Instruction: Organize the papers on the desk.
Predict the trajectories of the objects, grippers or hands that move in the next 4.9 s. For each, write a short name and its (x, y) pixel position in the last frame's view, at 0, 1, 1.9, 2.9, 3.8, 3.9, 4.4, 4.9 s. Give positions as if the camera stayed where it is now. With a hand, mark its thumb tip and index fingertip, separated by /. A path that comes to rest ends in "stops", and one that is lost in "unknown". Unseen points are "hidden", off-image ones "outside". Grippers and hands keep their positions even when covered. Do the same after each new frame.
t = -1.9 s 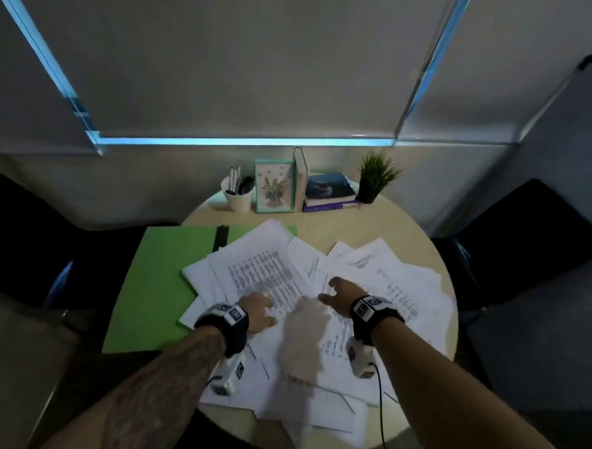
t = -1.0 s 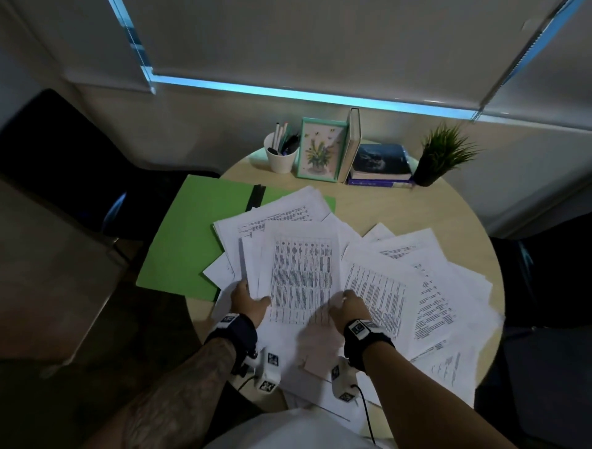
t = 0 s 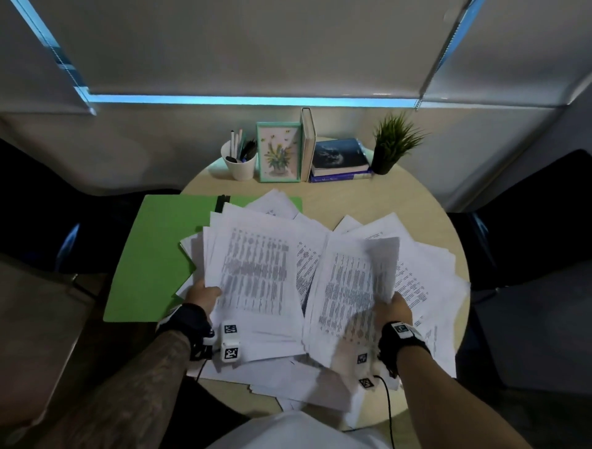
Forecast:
bunch of printed papers: (257, 276) (301, 258) (307, 246) (338, 240) (409, 217) stops
bunch of printed papers: hidden hidden hidden hidden (307, 282) (302, 284) (315, 290) (340, 295)
left hand: (219, 290)/(217, 283) (263, 274)/(265, 270) (267, 246)/(261, 227) (301, 247)/(295, 242) (277, 304)/(256, 280) (276, 307)/(256, 285) (278, 318)/(270, 295) (262, 296)/(242, 273)
right hand: (380, 302)/(381, 303) (331, 282)/(333, 277) (351, 249)/(359, 232) (386, 280)/(386, 284) (375, 307)/(385, 289) (363, 323)/(370, 297) (357, 313)/(385, 304) (371, 305)/(371, 302)

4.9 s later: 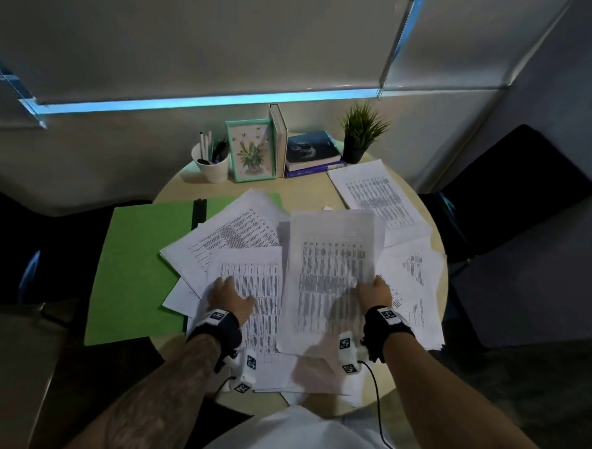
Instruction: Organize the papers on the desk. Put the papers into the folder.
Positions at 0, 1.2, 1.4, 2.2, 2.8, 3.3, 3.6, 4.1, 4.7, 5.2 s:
bunch of printed papers: (329, 282) (276, 219) (285, 255) (286, 222) (350, 222) (378, 203) stops
bunch of printed papers: hidden hidden hidden hidden (327, 313) (327, 313) (322, 317) (309, 328) (294, 334) (277, 286)
left hand: (254, 294)/(229, 274) (236, 229)/(232, 215) (244, 268)/(246, 255) (246, 237)/(242, 230) (305, 282)/(297, 270) (309, 308)/(301, 285) (298, 301)/(270, 284) (292, 307)/(283, 301) (274, 318)/(262, 305) (246, 289)/(243, 281)
right hand: (360, 287)/(360, 284) (321, 245)/(325, 232) (328, 269)/(328, 260) (336, 261)/(345, 252) (392, 270)/(387, 270) (414, 237)/(419, 243) (376, 294)/(370, 280) (330, 315)/(314, 294) (295, 350)/(294, 312) (315, 297)/(316, 282)

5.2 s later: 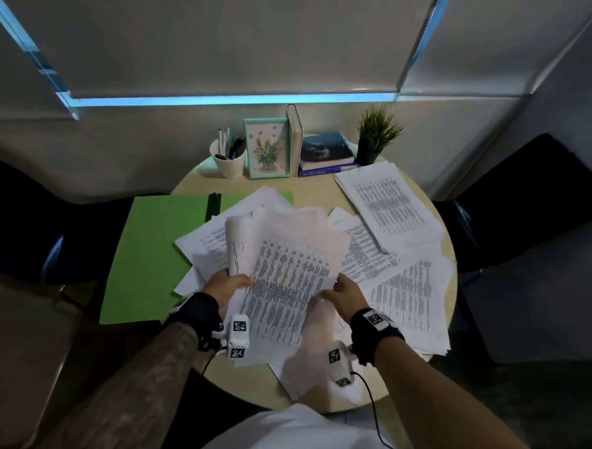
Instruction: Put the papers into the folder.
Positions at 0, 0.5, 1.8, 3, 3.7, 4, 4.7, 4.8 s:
bunch of printed papers: (285, 282) (292, 264) (292, 242) (267, 205) (393, 216) (392, 205) stops
bunch of printed papers: hidden hidden hidden hidden (346, 257) (346, 257) (331, 280) (328, 289)
left hand: (254, 280)/(252, 272) (252, 267)/(255, 251) (251, 246)/(248, 231) (260, 233)/(253, 233) (312, 299)/(305, 282) (312, 299)/(304, 282) (295, 280)/(278, 266) (287, 285)/(277, 276)
right hand: (321, 292)/(322, 278) (326, 266)/(327, 258) (340, 241)/(339, 225) (347, 251)/(358, 250) (425, 246)/(423, 249) (419, 230)/(426, 234) (367, 316)/(352, 297) (366, 306)/(355, 292)

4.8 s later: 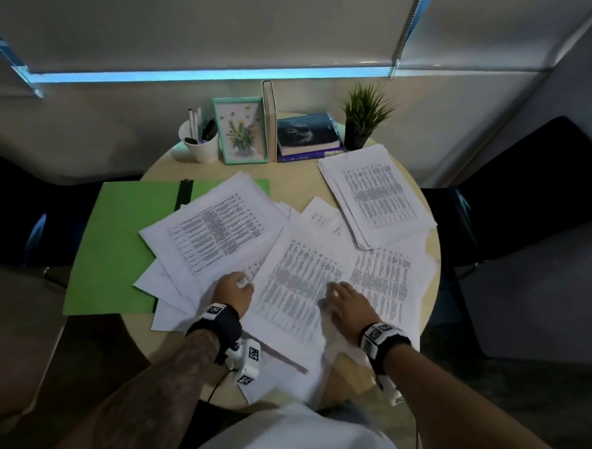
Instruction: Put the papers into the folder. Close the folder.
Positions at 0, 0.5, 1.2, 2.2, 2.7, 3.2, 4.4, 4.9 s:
bunch of printed papers: (298, 287) (276, 290) (260, 314) (290, 298) (288, 294) (281, 280) (267, 246) (249, 215)
left hand: (251, 283)/(243, 272) (221, 308)/(209, 288) (213, 304)/(203, 291) (218, 285)/(211, 263) (219, 273)/(218, 262) (230, 273)/(218, 259) (206, 252)/(204, 233) (196, 220)/(190, 212)
right hand: (332, 309)/(325, 292) (291, 311)/(289, 298) (279, 309)/(297, 290) (322, 307)/(334, 294) (319, 300)/(316, 294) (301, 289)/(304, 279) (298, 255)/(306, 245) (285, 260)/(293, 256)

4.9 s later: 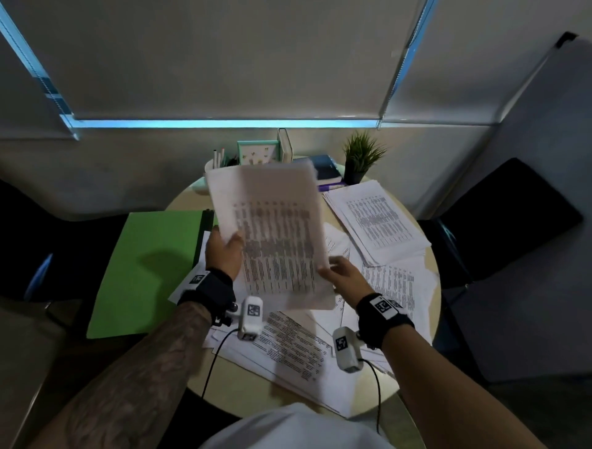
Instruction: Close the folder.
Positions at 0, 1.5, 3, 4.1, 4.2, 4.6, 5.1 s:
bunch of printed papers: (272, 236) (376, 221) stops
bunch of printed papers: hidden (368, 301) (308, 312) (275, 296) (275, 285) (278, 220) (290, 255)
left hand: (238, 234)/(231, 228) (302, 303)/(291, 292) (238, 301)/(218, 281) (253, 292)/(245, 286) (251, 290)/(247, 288) (237, 233)/(241, 227) (248, 246)/(249, 242)
right hand: (318, 265)/(322, 264) (362, 315)/(369, 294) (345, 313)/(343, 308) (307, 305)/(306, 297) (306, 301)/(305, 295) (314, 251)/(315, 244) (323, 263)/(324, 248)

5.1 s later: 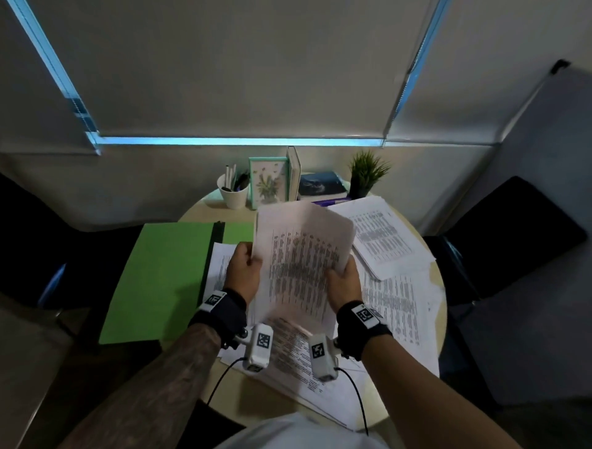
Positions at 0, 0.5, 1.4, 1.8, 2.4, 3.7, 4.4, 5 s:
bunch of printed papers: (298, 264) (302, 271) (283, 244) (318, 244) (396, 226) (379, 230) stops
bunch of printed papers: hidden hidden hidden hidden (386, 316) (333, 314) (329, 347) (300, 305)
left hand: (259, 254)/(259, 250) (257, 269)/(262, 259) (257, 258)/(252, 253) (292, 266)/(297, 265) (301, 304)/(293, 293) (294, 326)/(290, 305) (261, 317)/(247, 297) (274, 289)/(270, 287)
right hand: (330, 272)/(331, 257) (339, 276)/(340, 262) (340, 294)/(341, 293) (357, 296)/(364, 299) (414, 260)/(412, 262) (368, 309)/(398, 310) (362, 327)/(361, 334) (325, 293)/(329, 294)

